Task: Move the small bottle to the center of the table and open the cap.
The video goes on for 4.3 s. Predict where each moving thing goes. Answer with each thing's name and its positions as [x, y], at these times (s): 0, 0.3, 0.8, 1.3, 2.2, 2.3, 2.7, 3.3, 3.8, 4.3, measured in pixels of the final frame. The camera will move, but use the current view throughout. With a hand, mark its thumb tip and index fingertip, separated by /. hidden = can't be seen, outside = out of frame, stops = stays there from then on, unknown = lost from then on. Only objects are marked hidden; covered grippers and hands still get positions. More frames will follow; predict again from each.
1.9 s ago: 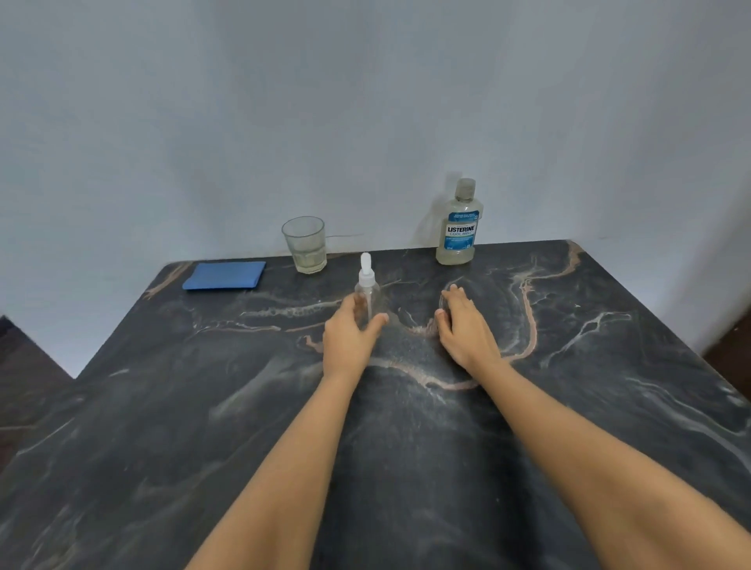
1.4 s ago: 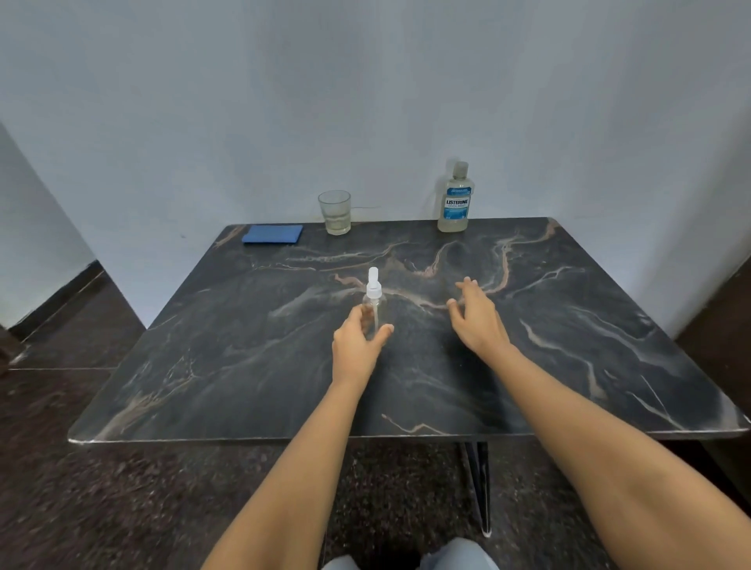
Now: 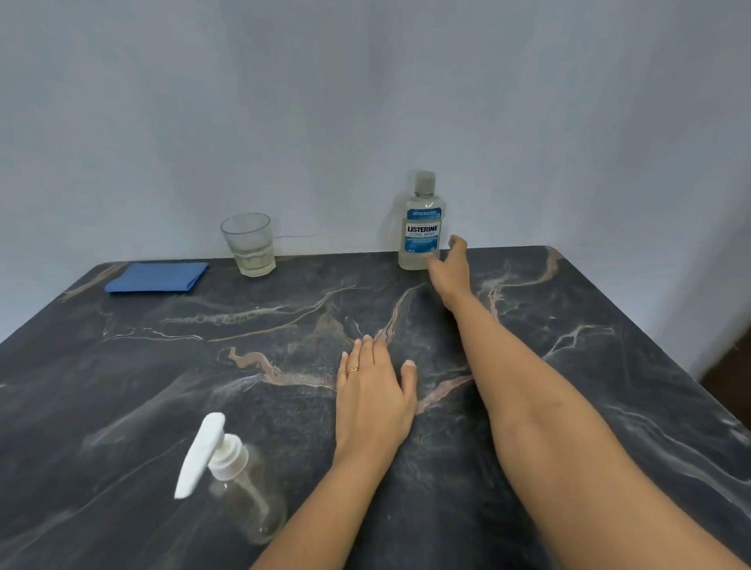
small clear bottle: [250, 499] [250, 499] [250, 499] [250, 499] [255, 506] [249, 535] [239, 552] [237, 552] [232, 562] [236, 540]
white pump nozzle: [225, 455] [225, 455] [225, 455] [225, 455] [235, 464] [209, 502] [186, 531] [197, 519] [194, 523] [169, 330]
large Listerine bottle: [421, 230] [421, 233] [457, 335] [517, 495] outside stops
translucent Listerine cap: [425, 182] [425, 186] [466, 268] [533, 391] [542, 383] stops
left hand: [405, 357]/[380, 331] [405, 357]/[380, 333] [402, 440]/[393, 422] outside [276, 536]/[249, 495] [273, 558]/[248, 506] outside/[240, 514] outside/[245, 515] outside/[242, 512] outside/[240, 505]
right hand: [428, 259]/[450, 238] [429, 255]/[430, 245] [470, 366]/[458, 343] [532, 521]/[511, 463] [238, 547]/[292, 483] [175, 541]/[234, 486] [199, 520]/[203, 504] [231, 514]/[210, 490] [191, 540]/[206, 472] [206, 328]/[216, 282]

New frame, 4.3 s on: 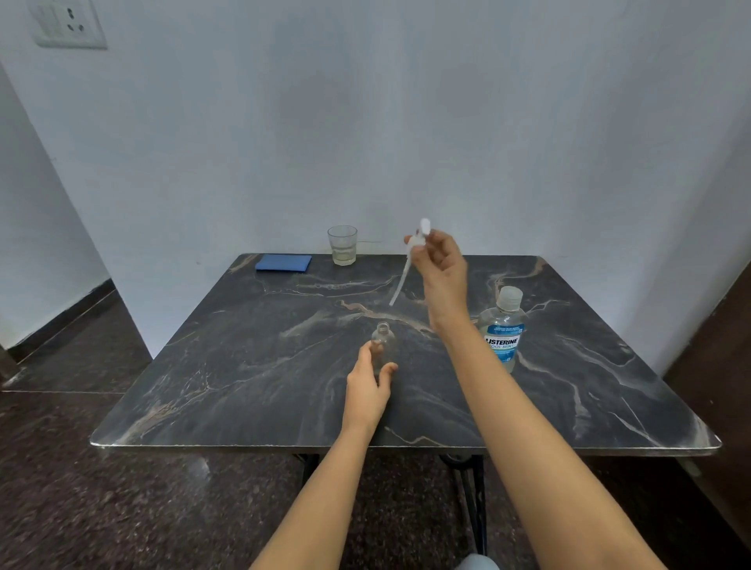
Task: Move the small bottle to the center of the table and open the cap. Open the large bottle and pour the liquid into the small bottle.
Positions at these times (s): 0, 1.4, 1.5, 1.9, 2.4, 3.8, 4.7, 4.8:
white pump nozzle: [418, 241] [426, 367] stops
large Listerine bottle: [502, 340] [502, 340] [502, 340] [496, 351] [491, 367] [488, 362] stops
translucent Listerine cap: [509, 297] [509, 297] hidden hidden hidden hidden [492, 307] [491, 306]
left hand: [391, 362]/[379, 343] [405, 361]/[370, 336] [411, 360]/[378, 339] [497, 362]/[461, 328] [494, 358]/[486, 339] [494, 359]/[489, 335] [491, 366]/[488, 342] [492, 367]/[489, 343]
right hand: [413, 247]/[417, 235] [477, 309]/[479, 305] [489, 287]/[501, 280] [483, 301]/[497, 301] [455, 299]/[504, 321] [473, 300]/[502, 314] [479, 317]/[470, 303] [473, 313]/[489, 309]

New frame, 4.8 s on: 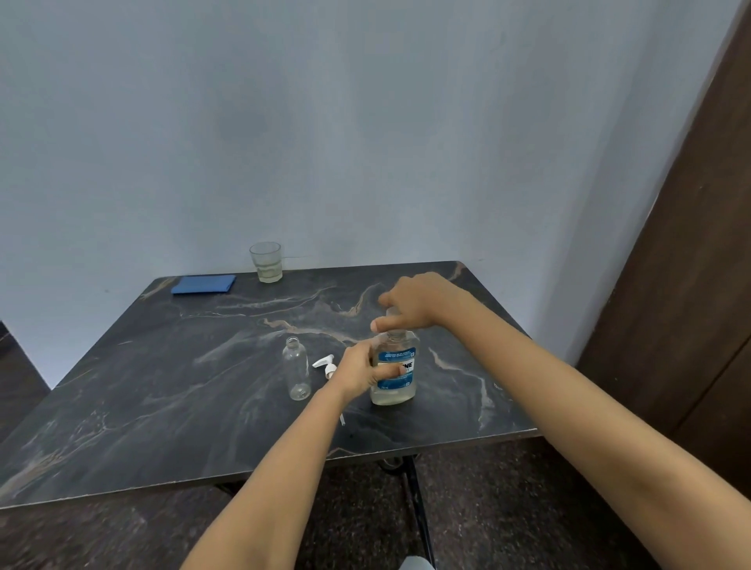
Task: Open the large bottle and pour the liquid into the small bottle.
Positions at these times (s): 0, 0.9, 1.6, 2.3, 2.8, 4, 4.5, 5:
small clear bottle: [297, 370] [297, 370] [297, 368] [292, 391] stops
large Listerine bottle: [393, 368] [396, 366] [386, 368] [349, 380] [342, 377] [342, 365] stops
translucent Listerine cap: [394, 313] [445, 381] stops
left hand: [401, 371]/[398, 348] [399, 371]/[379, 344] [310, 377]/[296, 359] [303, 405]/[291, 382] stops
right hand: [374, 321]/[392, 315] [440, 386]/[453, 374] [383, 379]/[388, 356] [355, 392]/[350, 363] [350, 389]/[344, 361] [352, 371]/[341, 343] [352, 371]/[341, 342] [355, 362]/[344, 340]

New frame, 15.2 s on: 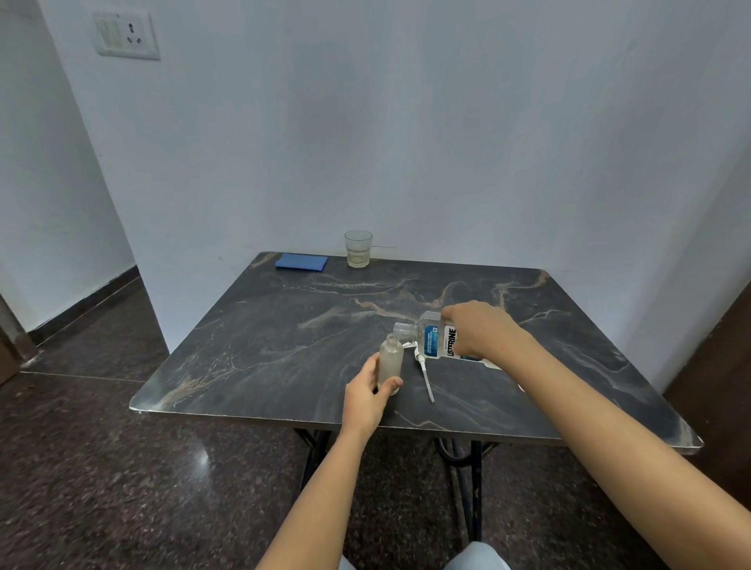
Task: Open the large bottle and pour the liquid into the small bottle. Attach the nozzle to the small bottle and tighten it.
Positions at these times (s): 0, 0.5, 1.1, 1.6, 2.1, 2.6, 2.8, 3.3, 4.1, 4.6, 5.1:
white pump nozzle: [420, 358] [420, 358] [420, 358] [420, 358] [420, 358] [413, 346] [419, 325] [418, 267] [398, 314] [394, 331] [394, 334]
large Listerine bottle: [442, 338] [443, 341] [454, 364] [488, 353] stops
right hand: [455, 340]/[441, 317] [456, 346]/[443, 323] [455, 370]/[452, 350] [479, 363]/[484, 342] [481, 388]/[489, 365] [416, 358]/[411, 348] [419, 330]/[409, 326] [418, 276]/[418, 272] [397, 324]/[400, 320] [394, 343]/[402, 325] [404, 340]/[403, 320]

